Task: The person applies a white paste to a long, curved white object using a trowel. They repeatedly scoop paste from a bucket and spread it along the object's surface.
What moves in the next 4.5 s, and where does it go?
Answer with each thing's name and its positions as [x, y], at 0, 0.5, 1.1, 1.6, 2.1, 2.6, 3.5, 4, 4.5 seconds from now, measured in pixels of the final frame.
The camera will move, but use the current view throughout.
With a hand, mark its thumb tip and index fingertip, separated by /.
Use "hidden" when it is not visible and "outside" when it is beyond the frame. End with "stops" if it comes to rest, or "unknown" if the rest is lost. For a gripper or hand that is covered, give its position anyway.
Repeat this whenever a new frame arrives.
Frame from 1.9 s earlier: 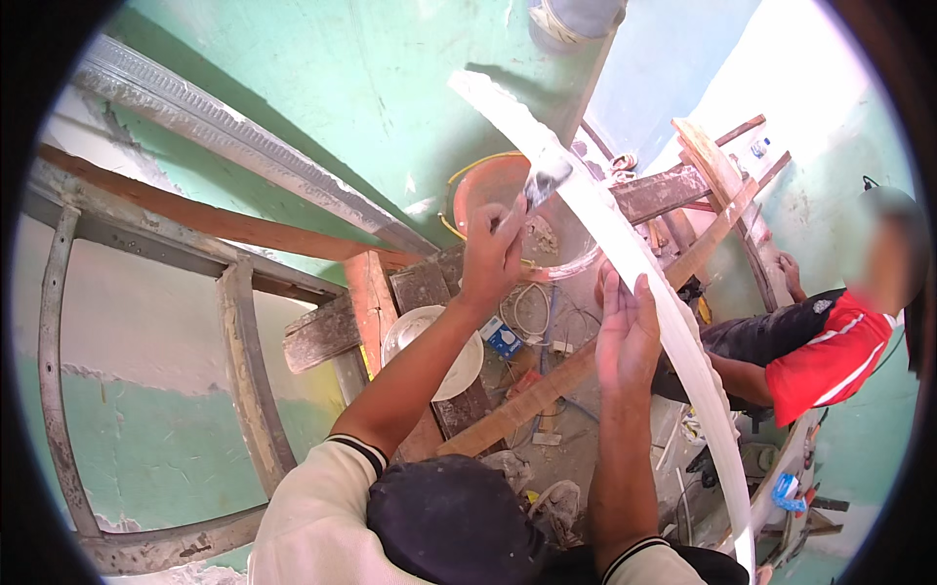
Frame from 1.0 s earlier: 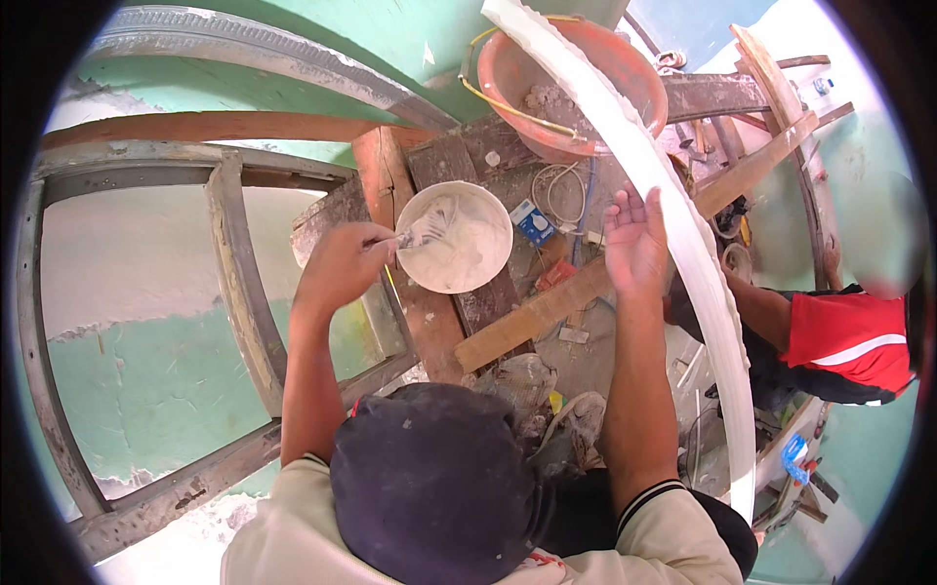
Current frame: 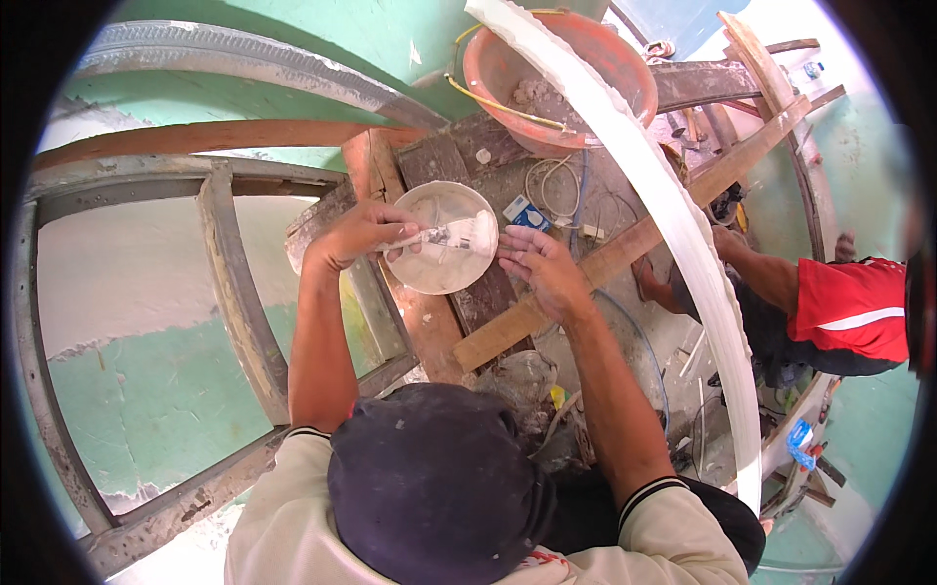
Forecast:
metal putty knife: [436, 235] [457, 178] [520, 104] [546, 86] [572, 113] [580, 110] [596, 170] [579, 125] [591, 125]
left hand: [416, 227]/[421, 236] [427, 197]/[448, 187] [514, 137]/[521, 116] [544, 117]/[539, 95] [555, 147]/[552, 120] [573, 154]/[566, 123] [585, 198]/[584, 169] [570, 155]/[558, 130] [586, 157]/[571, 125]
right hand: [518, 252]/[509, 231] [674, 240]/[662, 212] [710, 234]/[699, 211] [721, 237]/[706, 209] stops

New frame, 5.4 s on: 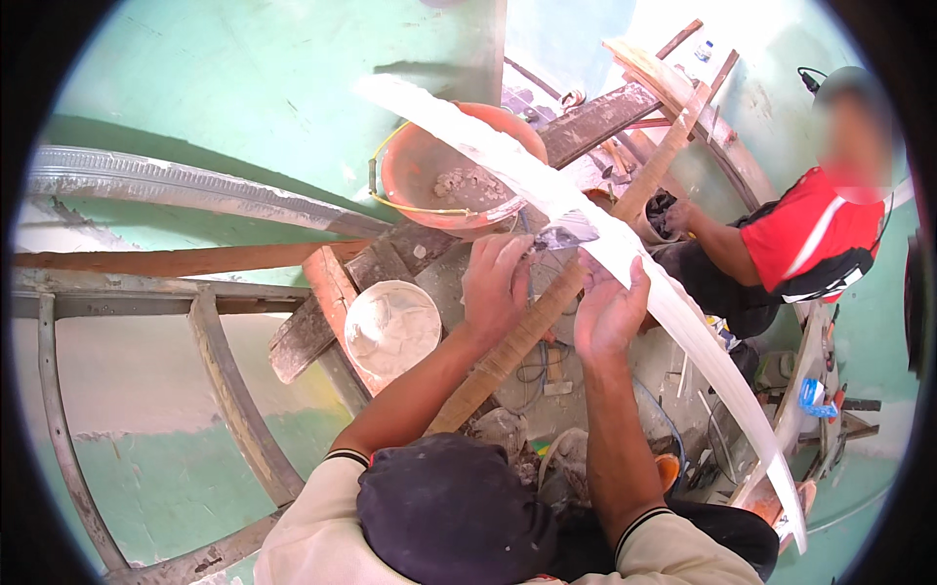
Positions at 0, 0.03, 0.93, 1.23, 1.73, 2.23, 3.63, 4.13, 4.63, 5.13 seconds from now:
metal putty knife: [550, 238] [546, 234] [496, 210] [506, 202] [452, 166] [564, 263] [548, 257] [498, 291] [449, 304] [415, 314]
left hand: [525, 262]/[522, 239] [522, 256]/[518, 233] [489, 251]/[476, 227] [505, 240]/[493, 215] [471, 213]/[457, 191] [550, 286]/[546, 256] [540, 296]/[535, 268] [502, 328]/[495, 309] [461, 338]/[457, 322] [346, 345]/[348, 336]
right hand: [643, 258]/[614, 234] [642, 258]/[614, 233] [647, 255]/[617, 229] [644, 254]/[616, 229] [645, 255]/[618, 231] [663, 258]/[628, 228] [657, 260]/[626, 236] [641, 267]/[602, 248] [471, 336]/[464, 316] [447, 333]/[443, 319]

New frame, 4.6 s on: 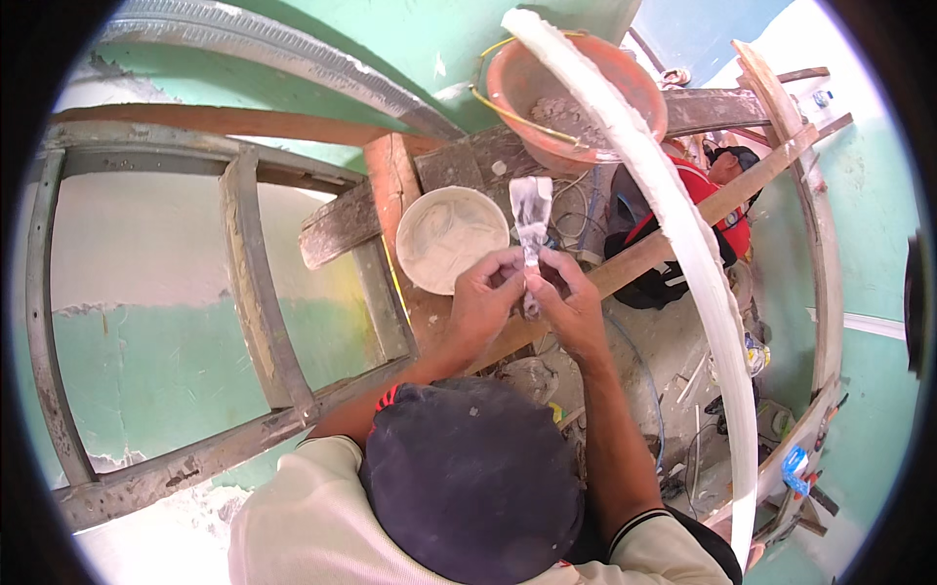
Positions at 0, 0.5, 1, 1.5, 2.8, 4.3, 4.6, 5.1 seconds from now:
metal putty knife: [530, 234] [488, 232] [485, 256] [482, 249] [649, 265] [639, 255] [647, 263] [665, 318]
small white tub of paste: [452, 240] [452, 240] [467, 241] [476, 237] [460, 234] stops
left hand: [532, 274]/[531, 256] [397, 244]/[401, 235] [420, 248]/[419, 233] [425, 238]/[429, 222] [579, 147]/[644, 192] [564, 175]/[617, 204] unknown
right hand: [545, 276]/[541, 252] [518, 264]/[517, 248] [507, 251]/[513, 253] [514, 244]/[511, 247] [638, 275]/[649, 262] [639, 276]/[636, 269] [644, 286]/[649, 277] [658, 333]/[661, 328]

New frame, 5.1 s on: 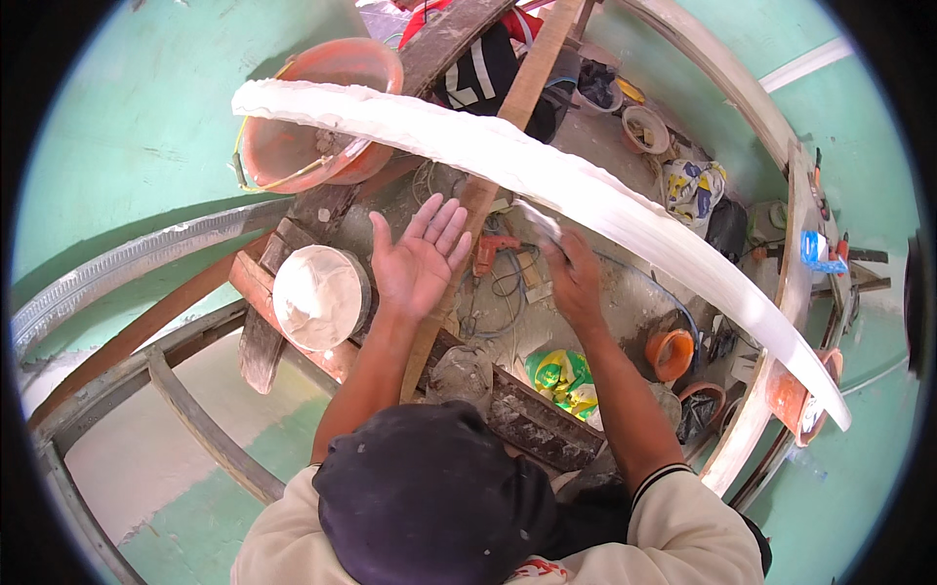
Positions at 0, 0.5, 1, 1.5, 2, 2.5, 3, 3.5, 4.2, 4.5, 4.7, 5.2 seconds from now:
metal putty knife: [545, 227] [542, 243] [582, 242] [590, 258] [435, 271] [347, 301] [372, 286] [575, 313] [650, 201] [670, 224] [687, 237] [712, 263]
small white tub of paste: [321, 297] [321, 297] [321, 297] [321, 297] [321, 297] [341, 292] [371, 286] [514, 310] [578, 279] [593, 278] [603, 277] [615, 280]
left hand: [372, 213]/[440, 197] [376, 235]/[445, 219] [379, 240]/[445, 226] [351, 348]/[374, 341] [284, 335]/[299, 323] [311, 331]/[305, 312] [333, 328]/[320, 294] [455, 314]/[463, 292] [538, 264]/[544, 257] [557, 257]/[561, 250] [570, 253]/[571, 250] [581, 250]/[585, 247]
right hand: [546, 246]/[548, 238] [547, 261]/[547, 247] [574, 254]/[570, 241] [587, 267]/[576, 259] [470, 286]/[474, 277] [362, 287]/[367, 282] [391, 287]/[403, 282] [590, 325]/[580, 324] [671, 239]/[648, 216] [677, 247]/[669, 229] [695, 258]/[687, 242] [734, 280]/[709, 268]

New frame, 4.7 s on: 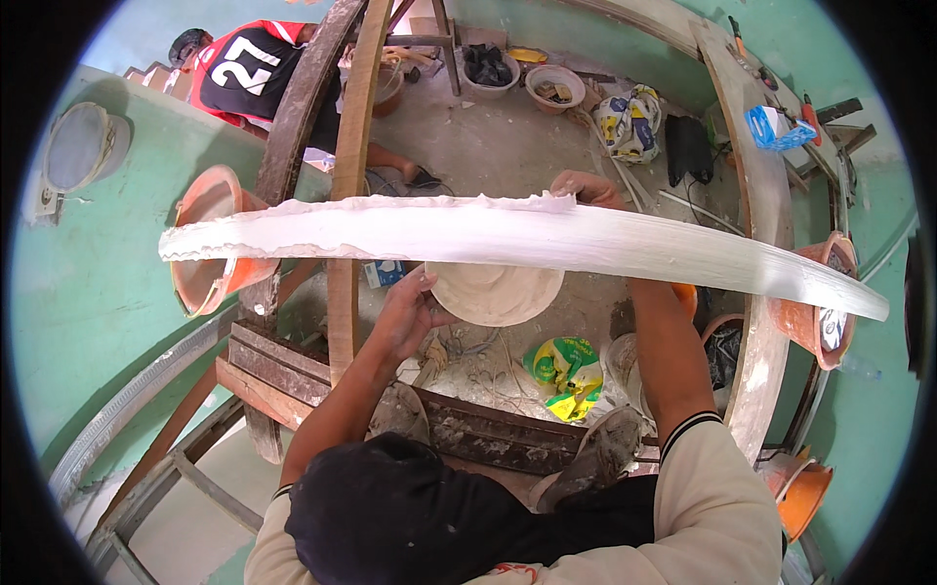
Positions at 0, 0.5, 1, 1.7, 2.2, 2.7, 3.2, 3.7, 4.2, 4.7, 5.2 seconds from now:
metal putty knife: [556, 195] [611, 206] [564, 196] [517, 179] [523, 215] [529, 250] [533, 281] [530, 281] [649, 193] [634, 205] [659, 213]
small white tub of paste: [495, 275] [515, 271] [512, 270] [493, 274] [503, 280] [505, 282] [501, 287] [515, 293] [555, 292] [563, 291] [567, 290]
left hand: [432, 272]/[449, 262] [449, 262]/[465, 253] [448, 263]/[465, 253] [432, 267]/[451, 260] [445, 270]/[464, 262] [453, 282]/[468, 265] [477, 302]/[462, 269] [493, 307]/[479, 274] [510, 291]/[513, 275] [519, 291]/[520, 274] [525, 287]/[528, 273]
right hand: [576, 213]/[561, 200] [645, 214]/[614, 212] [583, 212]/[575, 195] [530, 195]/[525, 179] [641, 215]/[614, 209] [644, 266]/[626, 260] [555, 286]/[563, 286] [546, 289]/[548, 285] [660, 238]/[649, 215] [680, 234]/[653, 212] [658, 257]/[672, 232]

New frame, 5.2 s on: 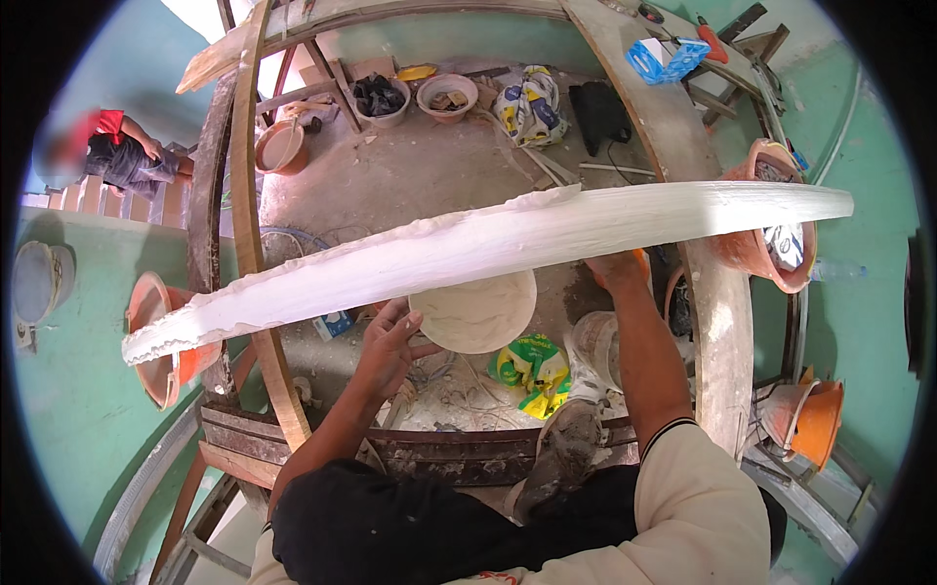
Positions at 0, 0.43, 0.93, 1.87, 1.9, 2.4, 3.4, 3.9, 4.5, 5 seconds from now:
metal putty knife: [562, 190] [511, 194] [575, 174] [566, 311] [565, 315] [523, 343] [601, 165] [593, 175] [643, 169] [657, 179]
small white tub of paste: [471, 300] [465, 300] [465, 302] [511, 315] [515, 318] [512, 331] [540, 334] [572, 284] [564, 228] [565, 235]
left hand: [418, 311]/[427, 296] [413, 314]/[421, 296] [413, 317]/[421, 296] [462, 328]/[465, 308] [468, 330]/[470, 309] [485, 357]/[469, 319] [484, 329]/[494, 320] [515, 283]/[524, 275] [503, 235]/[518, 229] [505, 245]/[516, 237]
right hand: [573, 235]/[582, 205] [546, 212]/[531, 182] [582, 199]/[567, 176] [597, 317]/[595, 307] [602, 319]/[601, 308] [546, 349]/[547, 333] [610, 214]/[608, 192] [590, 227]/[596, 197] [638, 199]/[639, 181] [638, 201]/[649, 179]

